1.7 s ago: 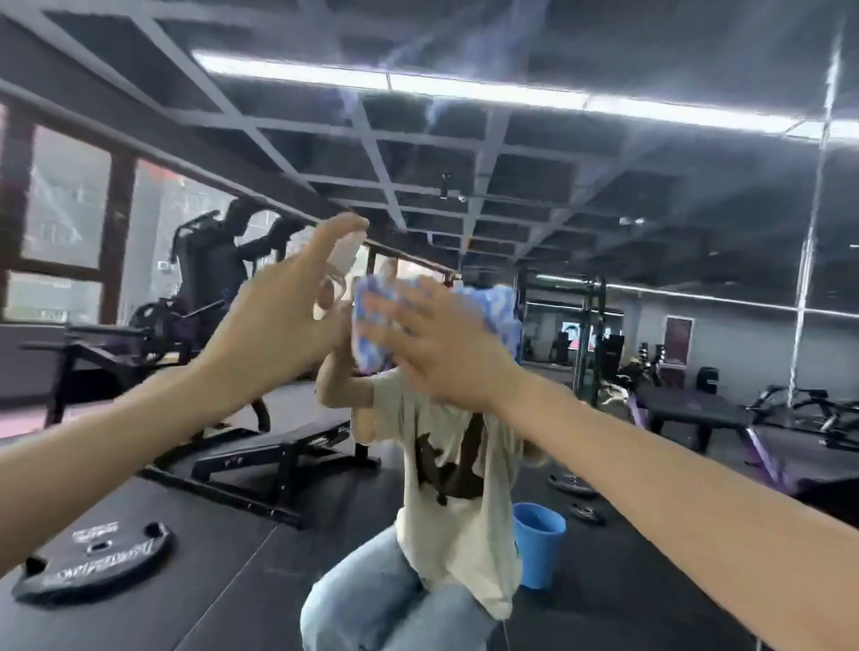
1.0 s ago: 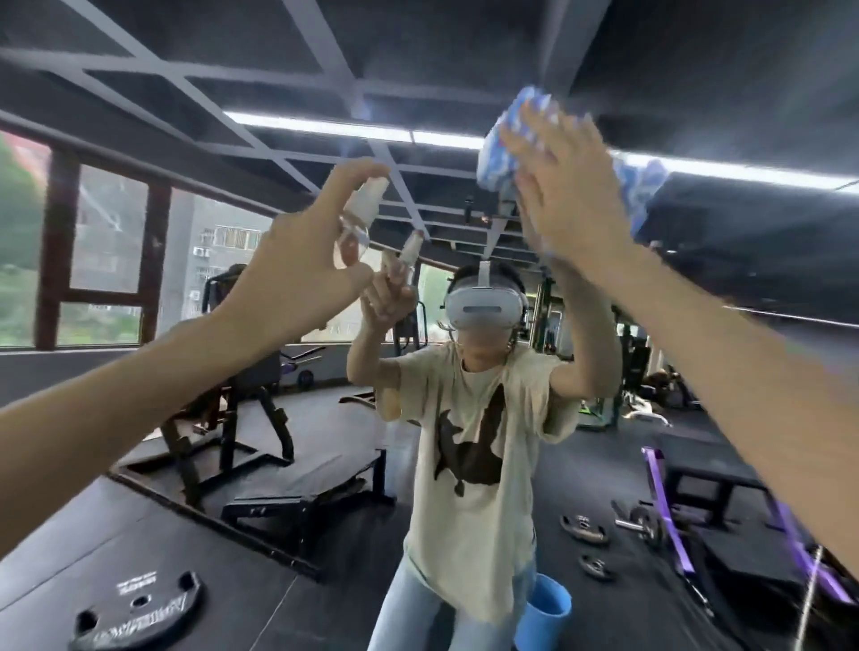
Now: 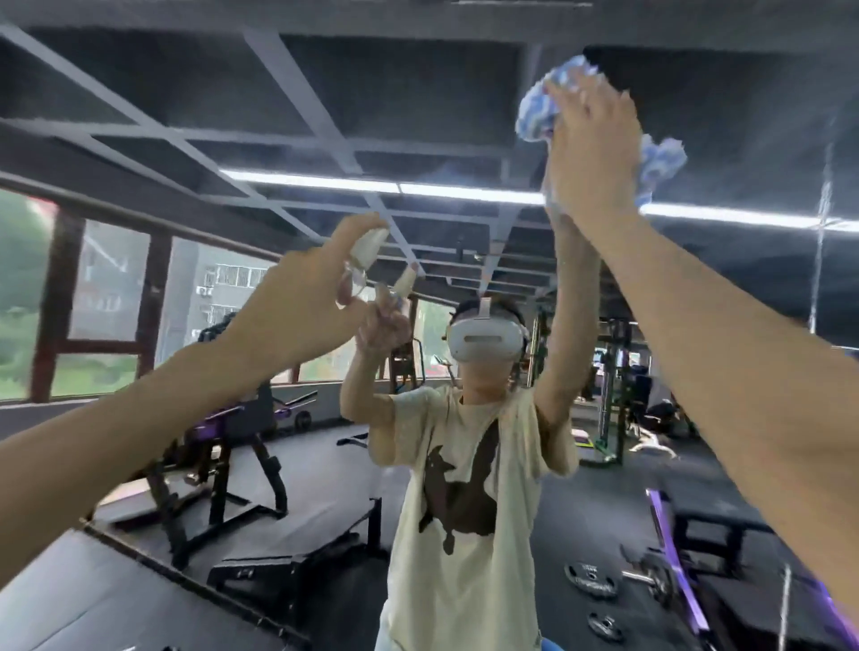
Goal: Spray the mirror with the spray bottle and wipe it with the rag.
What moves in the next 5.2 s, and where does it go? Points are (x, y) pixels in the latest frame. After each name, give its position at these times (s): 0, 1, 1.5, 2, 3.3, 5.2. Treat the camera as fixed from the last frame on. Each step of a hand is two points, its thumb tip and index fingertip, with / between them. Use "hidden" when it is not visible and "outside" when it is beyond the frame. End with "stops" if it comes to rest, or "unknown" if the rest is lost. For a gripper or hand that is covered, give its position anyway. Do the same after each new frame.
blue and white striped rag: (593, 132) (313, 188) (313, 69) (341, 163) (143, 368) (193, 159)
small clear spray bottle: (352, 273) (179, 195) (132, 208) (157, 289) outside outside
left hand: (351, 293)/(386, 217) (195, 218)/(205, 139) (144, 229)/(152, 157) (161, 302)/(185, 230) outside/(12, 229) outside
right hand: (566, 126)/(555, 77) (302, 206)/(264, 187) (285, 73)/(256, 32) (318, 178)/(295, 124) (126, 385)/(92, 367) (160, 147)/(165, 129)

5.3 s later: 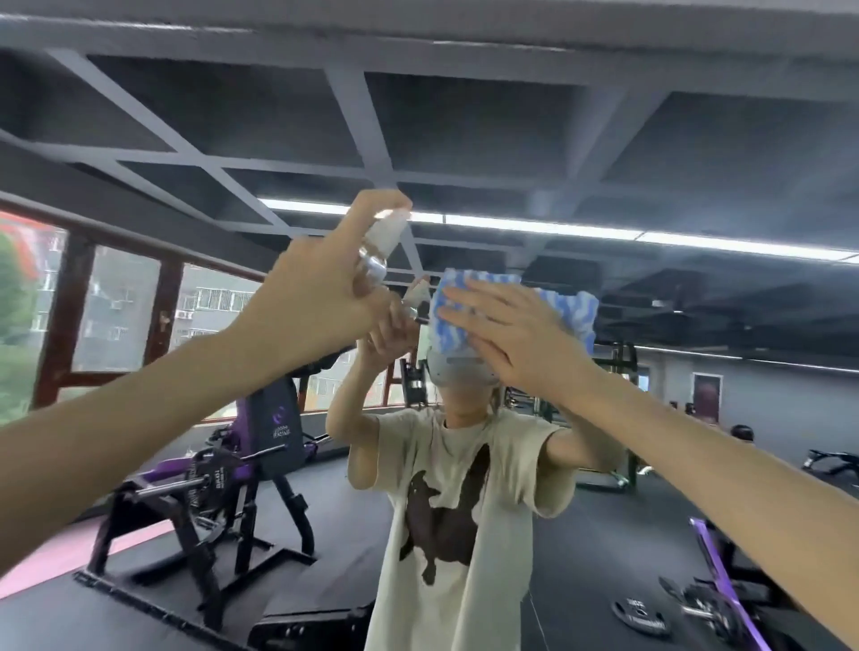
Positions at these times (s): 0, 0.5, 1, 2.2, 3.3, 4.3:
blue and white striped rag: (513, 314) (556, 166) (567, 243) (402, 438) (396, 404) (584, 245)
small clear spray bottle: (369, 262) (429, 224) (424, 322) (254, 504) (247, 508) (421, 256)
left hand: (377, 288)/(404, 199) (444, 248)/(461, 151) (457, 348)/(465, 268) (287, 512)/(294, 425) (295, 514)/(303, 415) (439, 281)/(464, 187)
right hand: (467, 346)/(439, 319) (525, 162)/(502, 137) (518, 248)/(513, 216) (357, 454)/(339, 404) (399, 408)/(397, 348) (541, 241)/(533, 204)

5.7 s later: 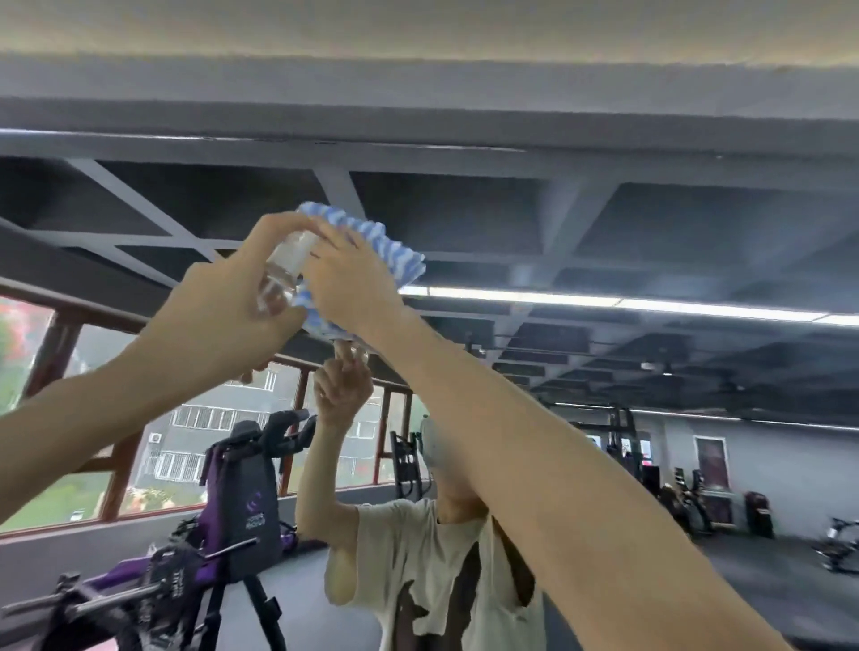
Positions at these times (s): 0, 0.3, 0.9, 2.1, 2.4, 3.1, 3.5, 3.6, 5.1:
blue and white striped rag: (352, 263) (614, 217) (640, 303) (201, 209) (300, 271) (239, 363) (56, 413) (10, 471) (44, 368)
small clear spray bottle: (277, 282) (276, 302) (345, 317) (23, 245) (43, 268) outside outside outside (125, 352)
left hand: (302, 307)/(311, 223) (298, 326)/(309, 241) (365, 342)/(376, 255) (48, 265)/(51, 186) (67, 286)/(68, 208) outside/(17, 389) outside outside (59, 372)/(83, 348)
right hand: (305, 277)/(291, 244) (593, 196)/(589, 165) (604, 277)/(598, 244) (170, 211)/(145, 176) (269, 271)/(273, 229) (197, 374)/(208, 327) (6, 442)/(8, 399) outside (99, 335)/(129, 326)

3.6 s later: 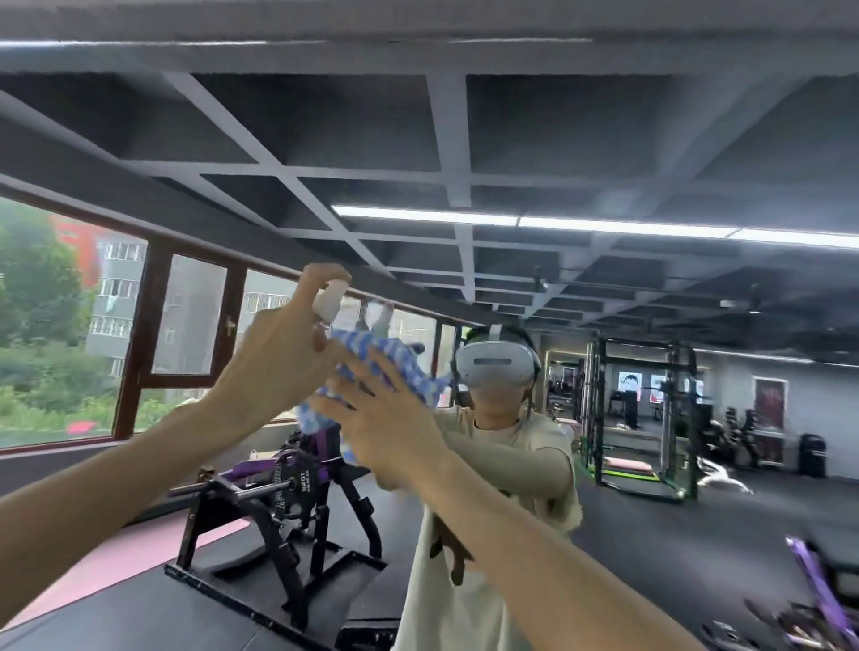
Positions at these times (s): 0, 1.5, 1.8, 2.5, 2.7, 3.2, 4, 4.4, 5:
blue and white striped rag: (369, 387) (416, 294) (408, 243) (664, 181) (822, 396) outside (740, 237) (636, 373) (510, 328)
small clear spray bottle: (319, 325) (513, 281) (613, 294) outside outside outside outside outside (633, 274)
left hand: (334, 334)/(348, 271) (444, 299)/(438, 276) (451, 237)/(433, 191) (714, 177)/(696, 117) outside outside (809, 249)/(778, 182) (672, 399)/(680, 339) (545, 337)/(556, 277)
right hand: (363, 433)/(326, 401) (501, 263)/(500, 254) (608, 271)/(608, 265) outside outside outside outside (841, 312)/(819, 320) (619, 242)/(606, 255)

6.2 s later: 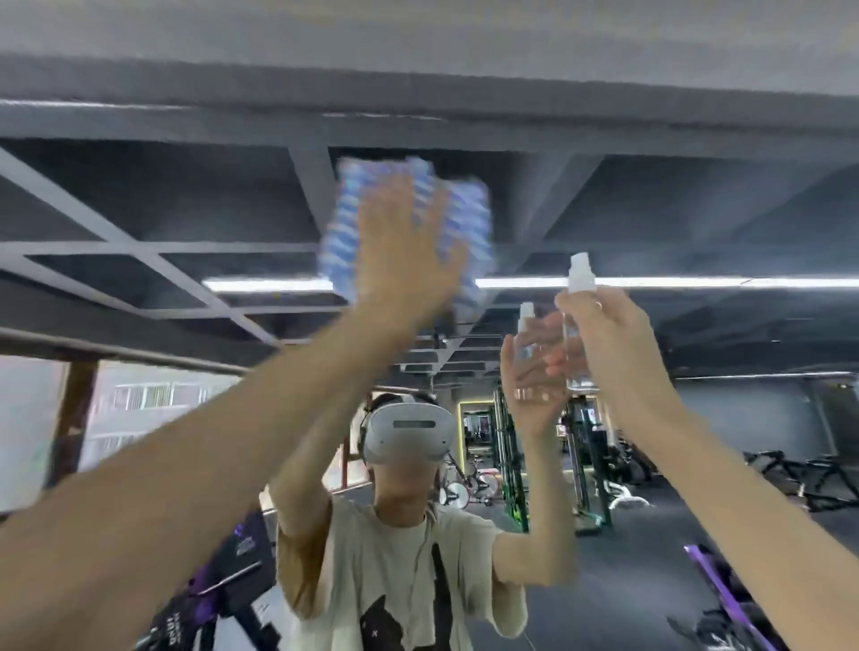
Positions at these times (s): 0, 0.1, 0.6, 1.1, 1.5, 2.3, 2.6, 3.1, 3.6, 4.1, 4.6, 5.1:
blue and white striped rag: (407, 238) (478, 288) (309, 405) (263, 386) (223, 393) (215, 395) (269, 380) (367, 323) (457, 323) (530, 291) (561, 326) (505, 368)
small clear spray bottle: (581, 329) (586, 324) (443, 372) (376, 535) outside outside outside outside (749, 638) outside outside (727, 567)
left hand: (439, 227)/(414, 174) (529, 309)/(529, 250) (344, 438)/(372, 366) (298, 425)/(329, 360) (272, 423)/(288, 351) (276, 419)/(277, 345) (332, 404)/(326, 332) (384, 612)/(460, 581) (521, 340)/(515, 275) (583, 308)/(561, 257) (625, 345)/(601, 281) (563, 389)/(556, 323)
right hand: (557, 296)/(551, 303) (560, 298)/(561, 296) (411, 336)/(440, 290) (352, 506)/(356, 430) (405, 645)/(393, 575) outside outside/(481, 620) (644, 633)/(674, 619) (712, 586)/(734, 581) (847, 604)/(856, 604) (819, 602)/(848, 592) (691, 522)/(715, 480)

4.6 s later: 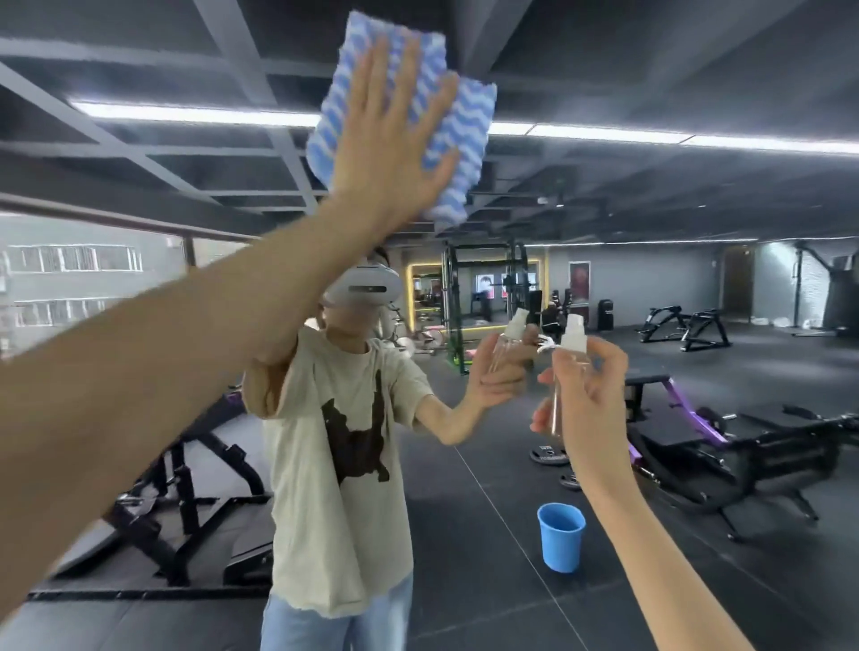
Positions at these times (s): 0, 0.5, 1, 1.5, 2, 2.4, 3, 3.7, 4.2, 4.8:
blue and white striped rag: (403, 121) (343, 165) (261, 237) (52, 101) outside outside outside outside outside outside
small clear spray bottle: (568, 381) (485, 318) (407, 239) (268, 205) (256, 175) (88, 155) outside outside (25, 258) (15, 121)
left hand: (461, 143)/(447, 69) (398, 187)/(395, 115) (301, 277)/(332, 219) (112, 130)/(112, 49) (68, 3)/outside outside outside outside (26, 420)/(81, 361) outside
right hand: (560, 346)/(576, 337) (471, 289)/(489, 252) (384, 203)/(409, 156) (249, 160)/(264, 108) (232, 134)/(238, 72) (43, 109)/(64, 34) outside outside outside outside

